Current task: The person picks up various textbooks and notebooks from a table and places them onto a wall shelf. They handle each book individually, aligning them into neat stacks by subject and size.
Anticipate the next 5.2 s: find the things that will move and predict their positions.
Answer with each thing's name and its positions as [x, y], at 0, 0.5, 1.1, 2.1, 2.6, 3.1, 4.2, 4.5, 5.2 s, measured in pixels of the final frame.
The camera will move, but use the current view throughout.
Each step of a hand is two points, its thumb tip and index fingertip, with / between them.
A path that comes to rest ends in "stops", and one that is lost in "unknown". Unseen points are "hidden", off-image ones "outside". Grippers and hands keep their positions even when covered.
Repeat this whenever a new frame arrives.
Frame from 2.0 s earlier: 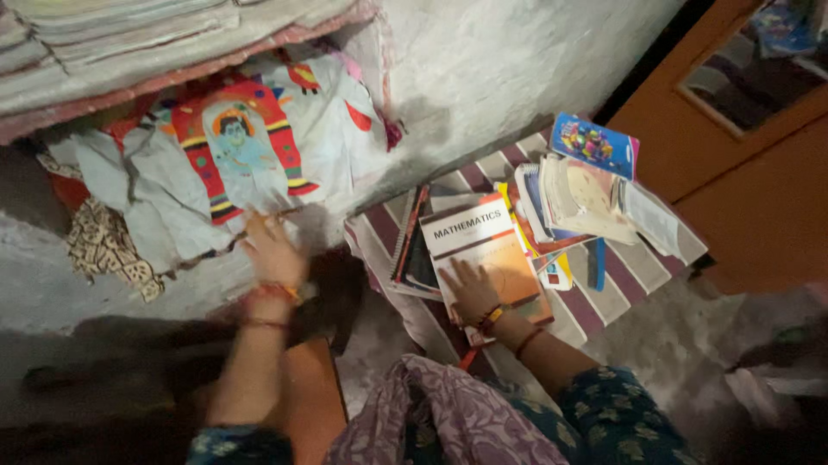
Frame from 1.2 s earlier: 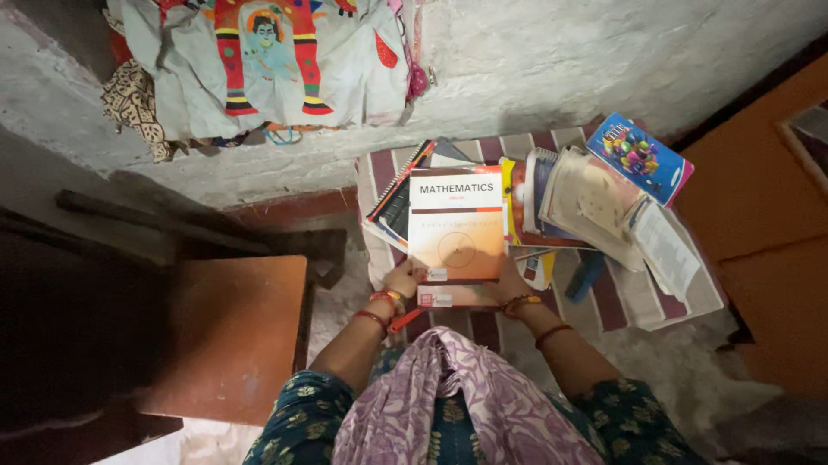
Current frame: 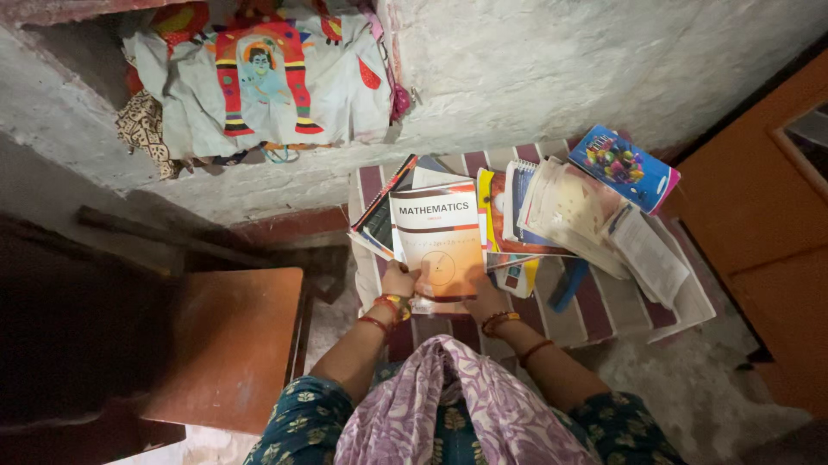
orange and white Mathematics book with circle diagram: [437, 242] [433, 254] [429, 235] [308, 33] outside outside outside outside outside
left hand: [416, 274]/[405, 272] [403, 273]/[400, 260] [396, 268]/[390, 241] [280, 109]/[259, 57] outside outside outside stops
right hand: [465, 300]/[472, 280] [483, 281]/[479, 275] [476, 274]/[477, 251] [324, 117]/[326, 91] outside outside outside outside [311, 42]/outside

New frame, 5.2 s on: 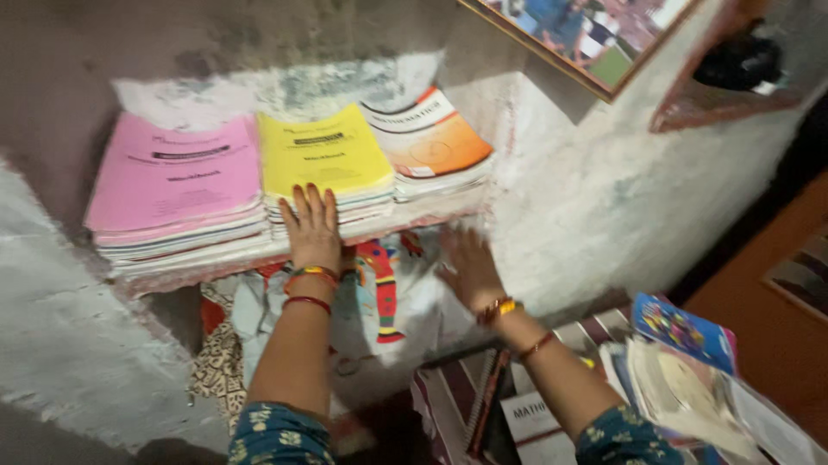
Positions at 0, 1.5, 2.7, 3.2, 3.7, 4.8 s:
white and peach Mathematics book with integral formulas: [540, 431] outside outside outside outside outside
left hand: [330, 224]/[326, 188] outside outside outside outside outside
right hand: [439, 272]/[446, 233] outside outside outside outside outside

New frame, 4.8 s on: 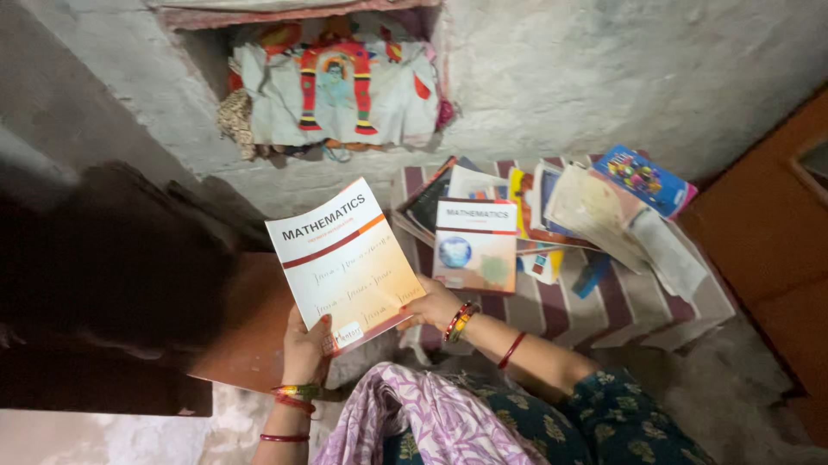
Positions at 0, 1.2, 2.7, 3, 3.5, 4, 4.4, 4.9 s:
white and peach Mathematics book with integral formulas: [347, 267] [236, 214] [411, 25] outside outside outside outside outside
left hand: [329, 319]/[319, 294] [225, 263]/[219, 243] [339, 96]/[339, 57] [331, 53]/[323, 12] [318, 12]/outside [324, 17]/outside stops
right hand: [404, 309]/[393, 281] [290, 261]/[282, 258] [424, 93]/[428, 82] [425, 44]/[426, 35] outside outside outside outside

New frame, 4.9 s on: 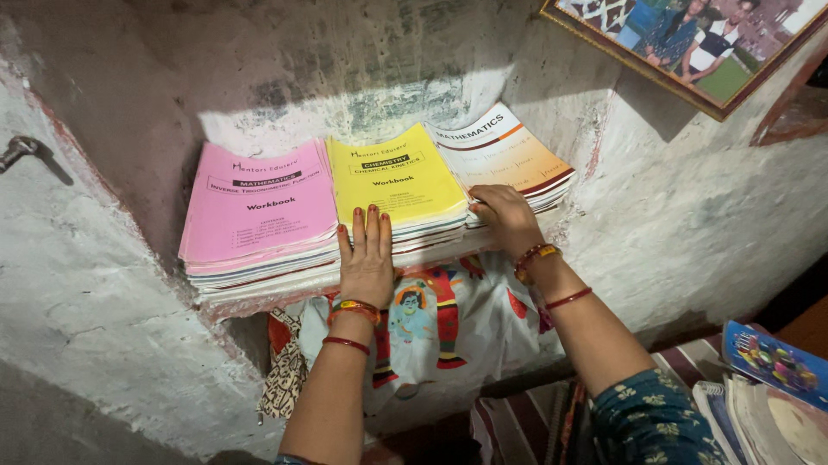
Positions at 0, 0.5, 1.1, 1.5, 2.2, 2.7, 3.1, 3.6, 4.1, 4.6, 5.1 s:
left hand: [400, 268]/[381, 215] [402, 268]/[381, 214] [403, 268]/[382, 213] [404, 268]/[383, 211] [403, 265]/[381, 210] [401, 262]/[383, 208] [384, 248]/[382, 204] [401, 265]/[383, 211] [404, 273]/[384, 215] [408, 279]/[386, 224] outside
right hand: [476, 209]/[475, 193] [478, 201]/[472, 192] [465, 204]/[461, 190] [476, 203]/[467, 190] [476, 199]/[471, 175] [471, 203]/[466, 176] [491, 231]/[531, 195] [500, 227]/[545, 190] [507, 242]/[551, 197] [510, 370]/[531, 321] outside/[646, 422]

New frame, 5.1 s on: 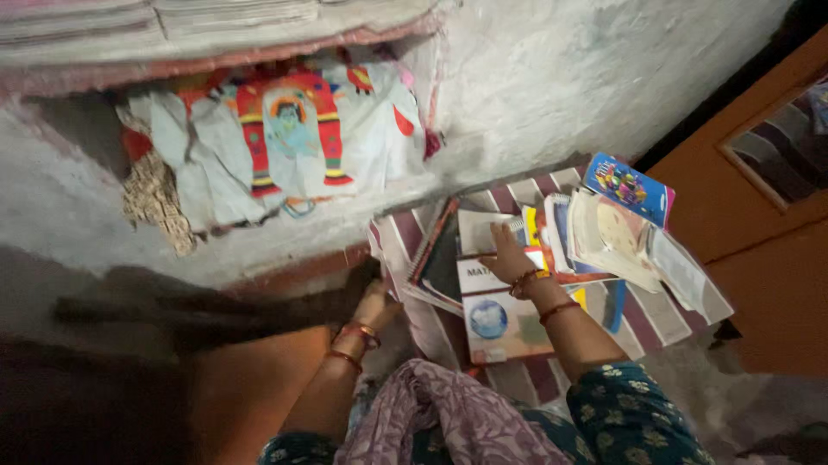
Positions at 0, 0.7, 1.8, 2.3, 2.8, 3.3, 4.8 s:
Mathematics book with blue globe: [506, 307] [514, 310] [510, 303] [487, 288] [395, 239] [372, 193] outside
left hand: [400, 307]/[390, 279] [486, 340]/[472, 328] [461, 294]/[456, 272] [428, 283]/[412, 252] [341, 251]/[311, 218] [327, 208]/[307, 167] [234, 27]/outside
right hand: [481, 259]/[495, 222] [538, 340]/[537, 320] [535, 321]/[525, 302] [518, 299]/[509, 263] [464, 273]/[452, 256] [419, 230]/[421, 205] outside

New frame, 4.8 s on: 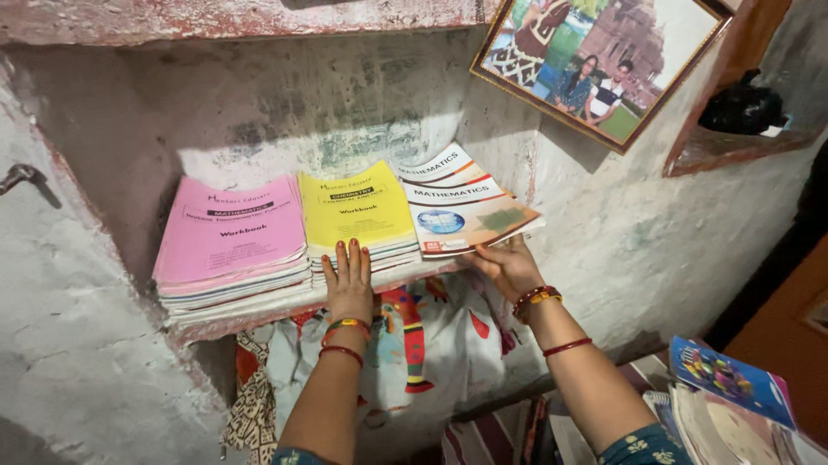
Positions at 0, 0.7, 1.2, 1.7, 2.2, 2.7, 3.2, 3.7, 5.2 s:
Mathematics book with blue globe: [466, 214] [452, 184] [452, 185] [456, 199] [456, 199] [456, 199] [456, 199] hidden hidden
left hand: [363, 279]/[362, 247] [363, 279]/[366, 248] [361, 284]/[366, 251] [367, 286]/[366, 254] [366, 298]/[359, 253] [387, 330]/[364, 293] outside outside outside
right hand: [483, 245]/[489, 220] [471, 212]/[485, 194] [473, 213]/[494, 190] [411, 255]/[429, 214] [438, 462]/[430, 416] outside outside outside outside

